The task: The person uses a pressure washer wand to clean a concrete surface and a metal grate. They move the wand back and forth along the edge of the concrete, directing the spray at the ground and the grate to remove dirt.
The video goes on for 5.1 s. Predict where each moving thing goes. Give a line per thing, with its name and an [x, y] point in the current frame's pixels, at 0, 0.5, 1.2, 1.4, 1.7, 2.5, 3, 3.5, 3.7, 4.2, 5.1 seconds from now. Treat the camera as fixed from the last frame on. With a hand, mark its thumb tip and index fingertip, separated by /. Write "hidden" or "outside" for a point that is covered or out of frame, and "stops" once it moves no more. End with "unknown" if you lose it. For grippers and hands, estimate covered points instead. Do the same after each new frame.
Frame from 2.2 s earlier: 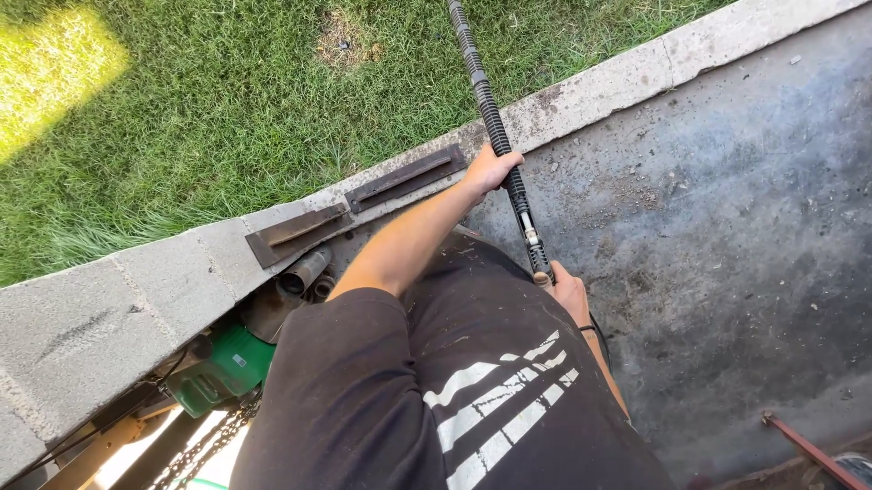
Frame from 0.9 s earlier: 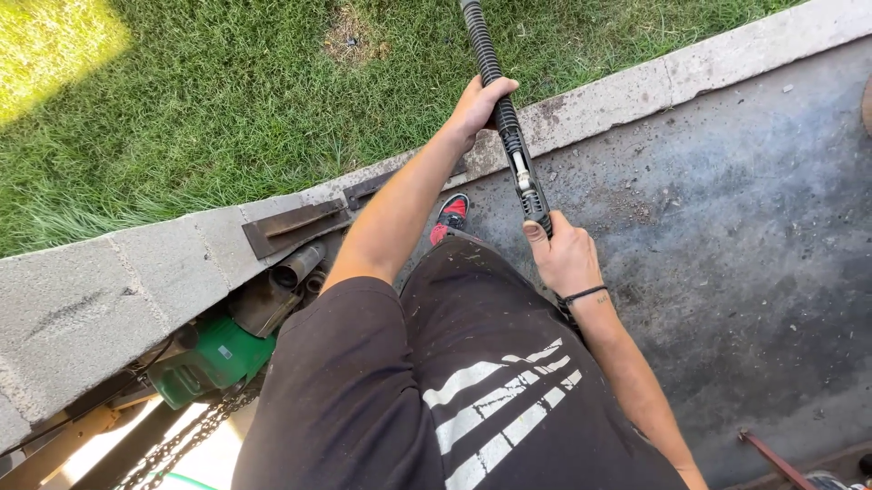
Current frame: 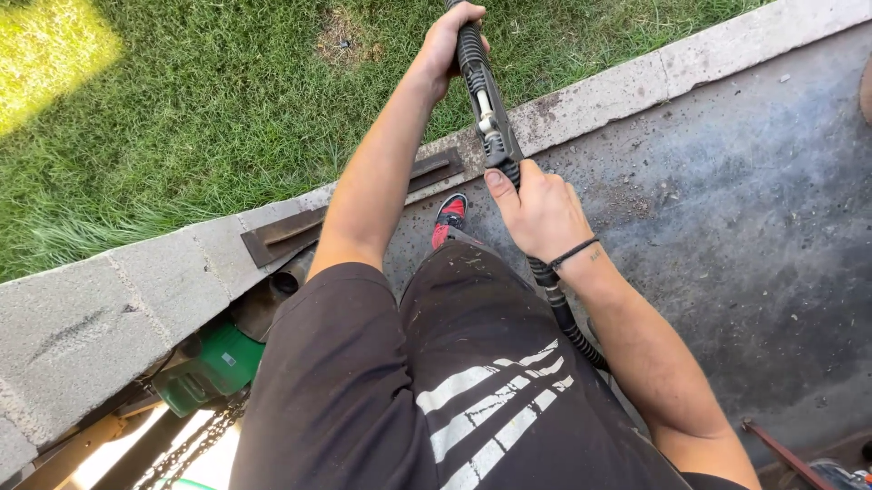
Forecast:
black pressure washer wand: [490, 125] [492, 125] [496, 127] [495, 125] [498, 123] [527, 147] [537, 145] [543, 149] [540, 153] [547, 156] [531, 156]
left hand: [483, 12]/[482, 26] [485, 18]/[482, 29] [488, 20]/[486, 28] [486, 14]/[485, 24] [487, 8]/[484, 15] [531, 57]/[525, 56] [545, 62]/[536, 61] [559, 94]/[542, 92] [558, 112]/[542, 114] [563, 114]/[550, 113] [544, 118]/[528, 119]
right hand: [491, 174]/[518, 190] [494, 173]/[525, 195] [498, 172]/[529, 196] [498, 171]/[527, 195] [499, 168]/[526, 191] [533, 223]/[556, 240] [543, 226]/[563, 245] [558, 247]/[563, 268] [555, 260]/[564, 268] [559, 260]/[558, 272] [551, 255]/[546, 276]

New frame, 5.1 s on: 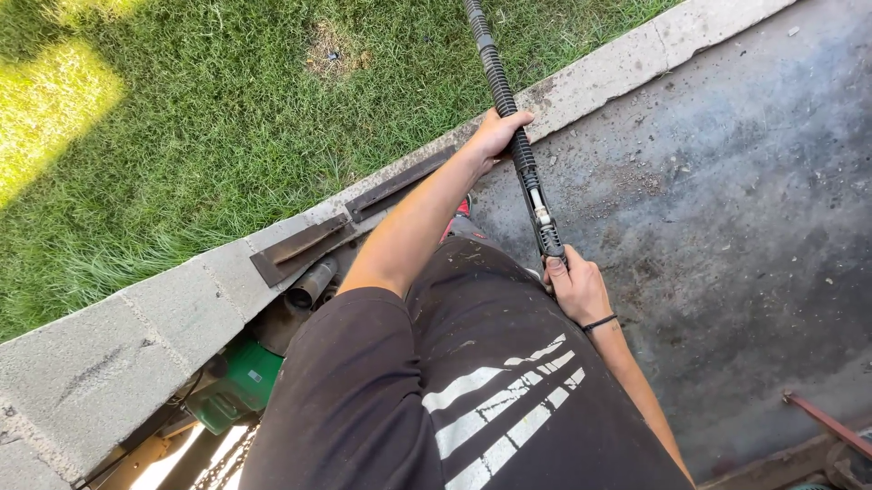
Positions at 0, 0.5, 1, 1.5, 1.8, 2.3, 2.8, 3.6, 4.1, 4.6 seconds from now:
black pressure washer wand: [522, 154] [514, 153] [515, 155] [523, 158] [521, 156] [523, 155] [520, 155] [516, 150] [514, 132] [549, 43]
left hand: [533, 113]/[518, 115] [523, 120]/[508, 121] [528, 125]/[514, 128] [537, 128]/[524, 132] [534, 125]/[521, 129] [534, 121]/[519, 123] [531, 121]/[518, 122] [530, 117]/[517, 121] [522, 102]/[507, 107] [402, 224]/[397, 224]
right hand: [550, 253]/[548, 274] [547, 254]/[544, 272] [546, 251]/[546, 277] [549, 252]/[548, 279] [547, 252]/[549, 276] [547, 248]/[548, 273] [546, 247]/[544, 272] [540, 242]/[539, 270] [535, 216]/[531, 241] [574, 100]/[566, 137]

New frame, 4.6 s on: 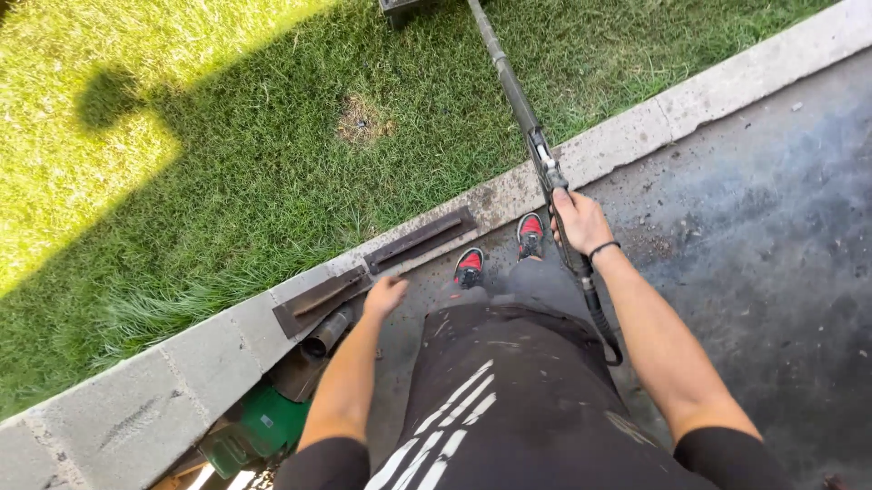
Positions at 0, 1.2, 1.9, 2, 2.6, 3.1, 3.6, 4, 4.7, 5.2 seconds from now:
black pressure washer wand: [534, 139] [562, 22] [551, 20] [551, 19] [557, 25] [595, 89] [600, 128] [602, 141] [612, 141] [616, 138]
left hand: [407, 284]/[403, 283] [489, 384]/[484, 380] [494, 394]/[490, 391] [493, 393]/[489, 391] [491, 379]/[485, 377] [481, 348]/[474, 345] [462, 312]/[456, 308] [450, 321]/[445, 318] [456, 315]/[450, 312] [459, 316]/[454, 313]
right hand: [557, 187]/[552, 217] [571, 40]/[570, 72] [560, 33]/[559, 65] [559, 34]/[559, 65] [571, 45]/[567, 80] [629, 136]/[614, 166] [631, 190]/[616, 216] [629, 208]/[616, 230] [636, 205]/[623, 226] [639, 203]/[627, 223]

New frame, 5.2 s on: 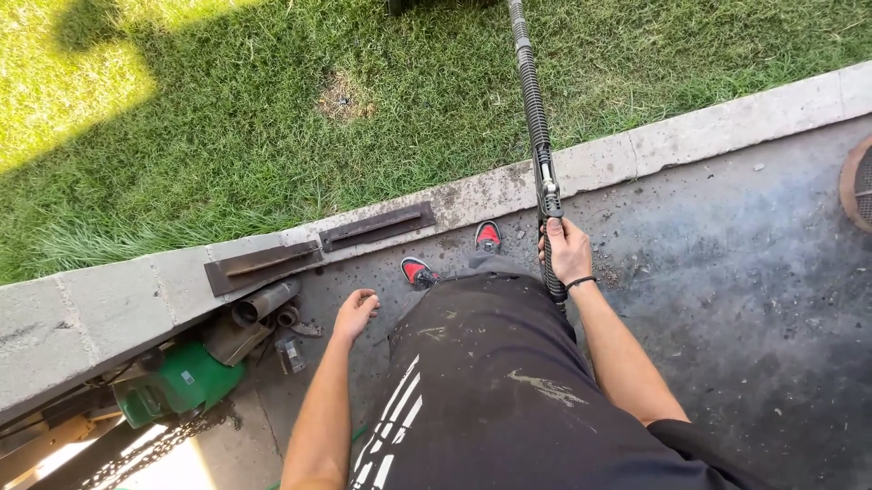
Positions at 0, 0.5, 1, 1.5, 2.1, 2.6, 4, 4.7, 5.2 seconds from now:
black pressure washer wand: [542, 150] [550, 151] [545, 148] [539, 149] [533, 145] [514, 128] [419, 139] [534, 171] [550, 182]
left hand: [375, 298]/[374, 295] [378, 296]/[377, 293] [381, 298]/[379, 294] [383, 296]/[381, 293] [385, 299]/[383, 295] [379, 305]/[379, 301] [327, 317]/[329, 314] [385, 306]/[384, 301] [401, 299]/[400, 295]
right hand: [552, 217]/[541, 235] [559, 217]/[546, 235] [558, 216]/[544, 235] [556, 218]/[542, 238] [553, 207]/[539, 228] [533, 177]/[523, 203] [437, 173]/[439, 199] [548, 229]/[537, 250] [563, 241]/[555, 265]

